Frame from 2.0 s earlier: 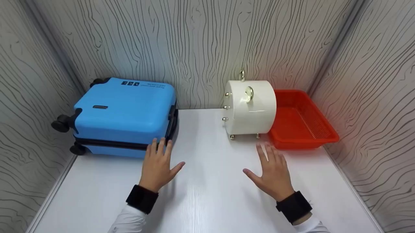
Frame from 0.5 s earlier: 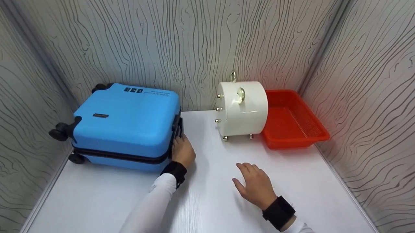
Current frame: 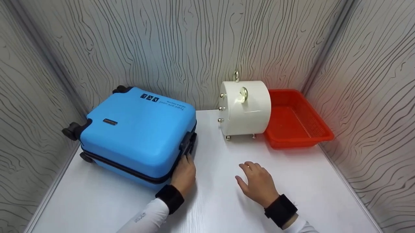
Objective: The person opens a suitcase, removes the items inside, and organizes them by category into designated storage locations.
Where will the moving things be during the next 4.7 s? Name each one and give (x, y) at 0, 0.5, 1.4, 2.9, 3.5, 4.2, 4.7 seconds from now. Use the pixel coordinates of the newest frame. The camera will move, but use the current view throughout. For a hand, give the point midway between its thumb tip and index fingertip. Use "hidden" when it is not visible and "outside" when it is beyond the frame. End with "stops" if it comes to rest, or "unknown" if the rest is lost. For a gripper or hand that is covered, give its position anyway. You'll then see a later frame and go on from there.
blue hard-shell suitcase: (138, 135) (138, 136) (160, 146) hidden (160, 141) stops
left hand: (195, 164) (197, 161) (194, 196) unknown
right hand: (243, 176) (242, 178) (241, 173) (214, 168) (214, 164) (213, 163) (215, 166)

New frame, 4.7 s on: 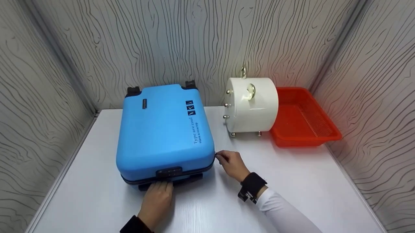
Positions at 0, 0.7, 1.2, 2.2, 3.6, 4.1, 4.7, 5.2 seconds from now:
left hand: (174, 193) (175, 193) (174, 193) (187, 185) (190, 189) (180, 195) (146, 201) (122, 193)
right hand: (220, 162) (217, 182) (202, 188) (189, 191) (193, 156) stops

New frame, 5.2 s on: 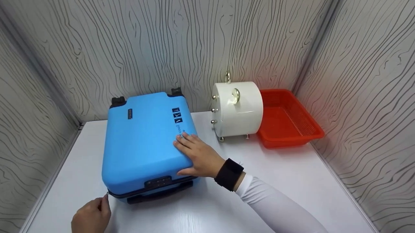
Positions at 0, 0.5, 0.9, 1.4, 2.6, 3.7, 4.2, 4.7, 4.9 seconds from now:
left hand: (110, 208) (108, 189) (104, 166) (118, 155) (133, 176) (99, 141) (98, 145) (102, 152) (107, 155)
right hand: (181, 164) (181, 163) (184, 162) (191, 163) (202, 150) (162, 192) (162, 191) (180, 175) (189, 168)

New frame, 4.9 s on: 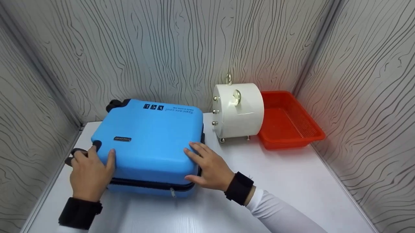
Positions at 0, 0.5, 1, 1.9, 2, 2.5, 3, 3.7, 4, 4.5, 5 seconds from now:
blue hard-shell suitcase: (150, 145) (156, 143) (161, 144) (161, 143) (161, 144) (161, 143) (160, 143) (160, 143) (160, 143) stops
left hand: (108, 156) (132, 168) (142, 172) (137, 180) (137, 181) (137, 181) (138, 181) (131, 179) (130, 181) (141, 189) (165, 195)
right hand: (190, 169) (212, 149) (221, 149) (213, 173) (213, 175) (195, 183) (173, 197) (197, 157) (201, 155) (202, 151) (205, 140)

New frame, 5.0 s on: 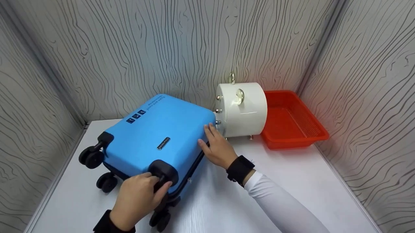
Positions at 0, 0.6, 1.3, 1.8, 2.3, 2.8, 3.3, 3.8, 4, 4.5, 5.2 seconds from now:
left hand: (168, 193) (114, 150) (109, 158) (124, 167) (129, 171) (131, 175) (132, 177) (133, 179) stops
right hand: (207, 139) (183, 166) (187, 164) (207, 146) (216, 149) (220, 158) (221, 178) (212, 188) (210, 188) (193, 187) (169, 192)

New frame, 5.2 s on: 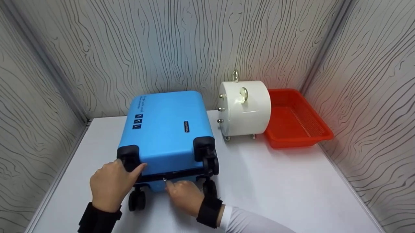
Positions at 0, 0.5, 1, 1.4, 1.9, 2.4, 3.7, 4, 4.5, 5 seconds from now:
left hand: (140, 178) (137, 174) (170, 198) (173, 191) (168, 195) (158, 200) (124, 177) (125, 177) (107, 174) (137, 172)
right hand: (172, 191) (181, 182) (200, 155) (201, 153) (203, 152) (204, 151) (204, 151) (204, 151) (211, 160) (211, 166)

